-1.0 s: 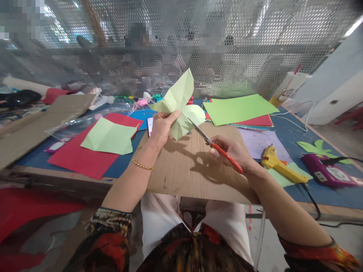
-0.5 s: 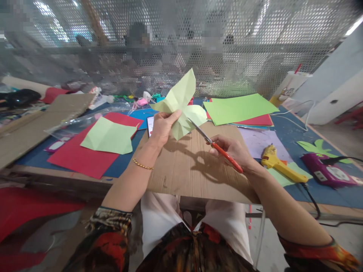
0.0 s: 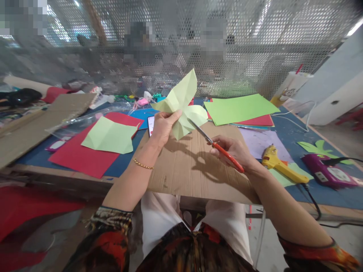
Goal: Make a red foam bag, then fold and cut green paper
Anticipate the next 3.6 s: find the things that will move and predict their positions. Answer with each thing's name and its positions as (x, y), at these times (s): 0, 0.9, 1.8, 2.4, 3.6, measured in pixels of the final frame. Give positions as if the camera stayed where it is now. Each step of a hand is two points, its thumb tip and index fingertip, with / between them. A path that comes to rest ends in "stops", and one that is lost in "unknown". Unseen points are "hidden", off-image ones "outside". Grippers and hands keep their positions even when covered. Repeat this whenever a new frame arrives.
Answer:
light green folded paper flower: (182, 108) (176, 103) (182, 107) (182, 108) (185, 110)
left hand: (186, 109)/(181, 114) (179, 104)/(175, 107) (186, 109)/(180, 110) (186, 110)/(180, 110) (188, 111)/(183, 111)

